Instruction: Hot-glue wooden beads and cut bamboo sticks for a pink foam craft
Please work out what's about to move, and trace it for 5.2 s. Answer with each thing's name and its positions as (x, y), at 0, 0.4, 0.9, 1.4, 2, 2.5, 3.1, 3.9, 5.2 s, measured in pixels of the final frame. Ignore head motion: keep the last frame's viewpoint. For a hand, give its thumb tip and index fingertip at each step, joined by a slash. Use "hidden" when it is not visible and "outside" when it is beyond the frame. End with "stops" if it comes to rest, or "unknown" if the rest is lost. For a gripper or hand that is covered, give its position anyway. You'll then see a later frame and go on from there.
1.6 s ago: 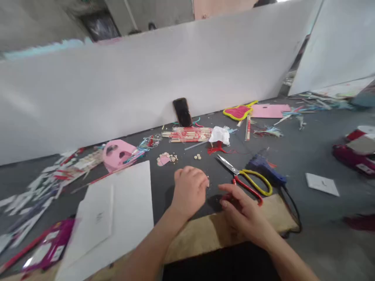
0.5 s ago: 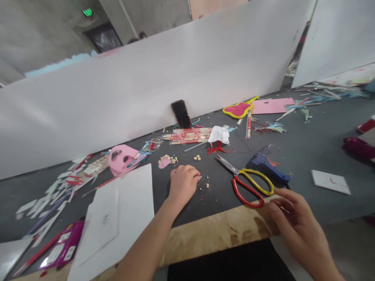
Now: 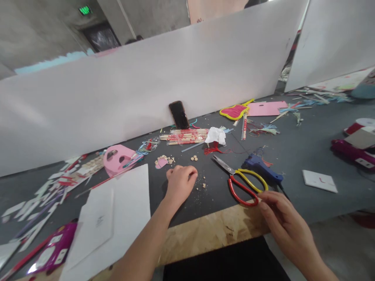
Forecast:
blue hot glue gun: (261, 167) (261, 167) (257, 163) (271, 168) (229, 193) (228, 193) (228, 193) (272, 156) (262, 163)
left hand: (194, 174)/(197, 176) (192, 179)/(192, 180) (193, 182)/(195, 183) (191, 182)/(190, 182) (190, 181)/(189, 182) (191, 182)/(189, 183) (192, 182)/(190, 183) (186, 177)/(185, 178) (190, 181)/(188, 182)
right hand: (262, 203)/(258, 199) (272, 183)/(269, 177) (259, 167)/(259, 159) (266, 182)/(255, 181) (229, 202)/(223, 207) (228, 201)/(223, 209) (227, 202)/(221, 205) (260, 166)/(265, 152) (199, 183)/(197, 181)

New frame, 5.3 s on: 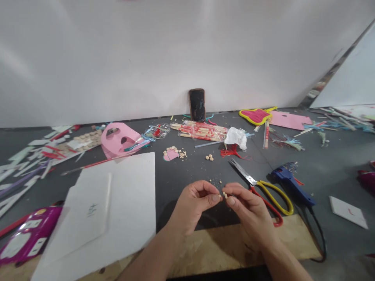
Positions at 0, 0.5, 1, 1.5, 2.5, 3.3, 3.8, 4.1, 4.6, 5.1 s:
blue hot glue gun: (290, 181) (290, 181) (290, 181) (290, 181) (290, 181) (290, 181) (290, 181) (290, 185) (332, 174) (283, 222)
left hand: (223, 194)/(217, 193) (224, 196)/(218, 193) (224, 197)/(216, 189) (225, 199)/(217, 188) (209, 196)/(214, 194) (215, 187)/(219, 185) (222, 182)/(223, 186) (227, 189)/(225, 192) (225, 192)/(223, 195) (224, 191)/(223, 192)
right hand: (228, 196)/(224, 193) (226, 200)/(221, 195) (224, 199)/(220, 194) (226, 201)/(221, 195) (230, 200)/(224, 197) (260, 209)/(258, 209) (294, 222)/(289, 217) (300, 196)/(302, 183) (323, 180)/(320, 170) (288, 231)/(263, 199)

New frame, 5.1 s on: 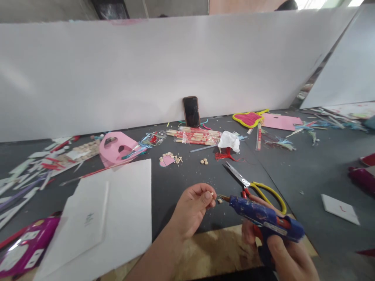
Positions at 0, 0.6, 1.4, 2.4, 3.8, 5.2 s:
blue hot glue gun: (267, 219) (260, 216) (263, 216) (279, 190) stops
small glued wooden bead cluster: (220, 201) (220, 201) (220, 201) (220, 200) (218, 220) (225, 230)
tiny wooden bead: (212, 194) (214, 195) (211, 192) (195, 211) (214, 220) hidden
left hand: (213, 192)/(213, 194) (215, 193)/(214, 195) (212, 190)/(212, 194) (196, 207)/(196, 214) (215, 220)/(215, 224) (225, 230)/(225, 234)
right hand: (272, 227)/(251, 198) (261, 225)/(250, 196) (265, 226)/(250, 197) (220, 202)/(222, 202) (222, 223)/(212, 214) (223, 233)/(217, 222)

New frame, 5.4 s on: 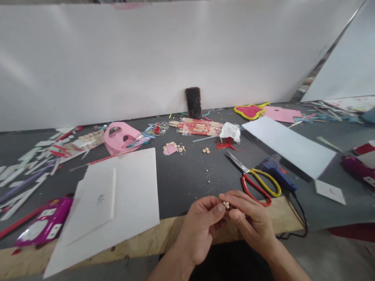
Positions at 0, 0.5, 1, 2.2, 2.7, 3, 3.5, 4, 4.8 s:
small glued wooden bead cluster: (226, 205) (224, 202) (223, 201) (223, 202) (222, 204) (221, 205) (224, 204) (224, 186) (223, 187)
left hand: (227, 203)/(229, 207) (224, 201)/(224, 207) (224, 200)/(223, 206) (224, 204)/(225, 208) (224, 205)/(225, 210) (224, 205)/(224, 209) (225, 204)/(226, 207) (199, 190)/(202, 185) (207, 181)/(208, 180)
right hand: (228, 208)/(220, 197) (226, 206)/(220, 192) (225, 204)/(219, 197) (225, 205)/(220, 199) (227, 206)/(218, 200) (226, 206)/(218, 201) (224, 205)/(221, 200) (226, 188)/(223, 184) (256, 193)/(250, 186)

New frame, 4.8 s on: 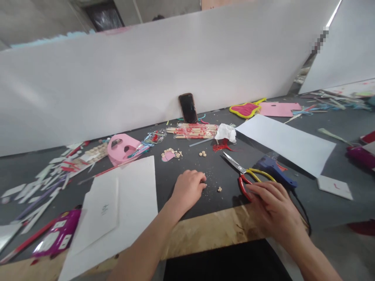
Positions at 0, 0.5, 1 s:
left hand: (204, 184)/(205, 183) (196, 178)/(199, 181) (205, 175)/(204, 175)
right hand: (250, 193)/(245, 187) (261, 195)/(256, 189) (252, 185)/(249, 174)

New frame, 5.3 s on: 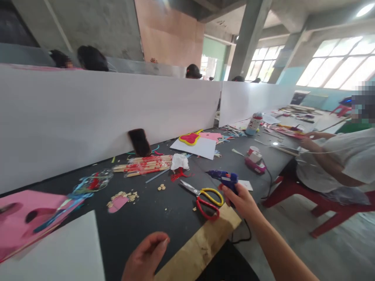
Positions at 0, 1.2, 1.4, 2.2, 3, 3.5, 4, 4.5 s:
blue hot glue gun: (226, 179) (188, 209) (190, 209) (189, 211) (202, 195) (207, 180) stops
small glued wooden bead cluster: (195, 208) (195, 208) (195, 208) (195, 208) (195, 208) (195, 208) (189, 212) (181, 217)
tiny wooden bead: hidden (160, 222) (159, 222) (161, 224) (155, 225) (154, 231) (156, 228) (173, 224)
right hand: (223, 186)/(220, 190) (197, 219)/(192, 230) (198, 220)/(193, 232) (198, 222)/(195, 233) (206, 206)/(203, 207) (209, 184)/(209, 176) (194, 204)/(194, 204) (180, 217)/(178, 216)

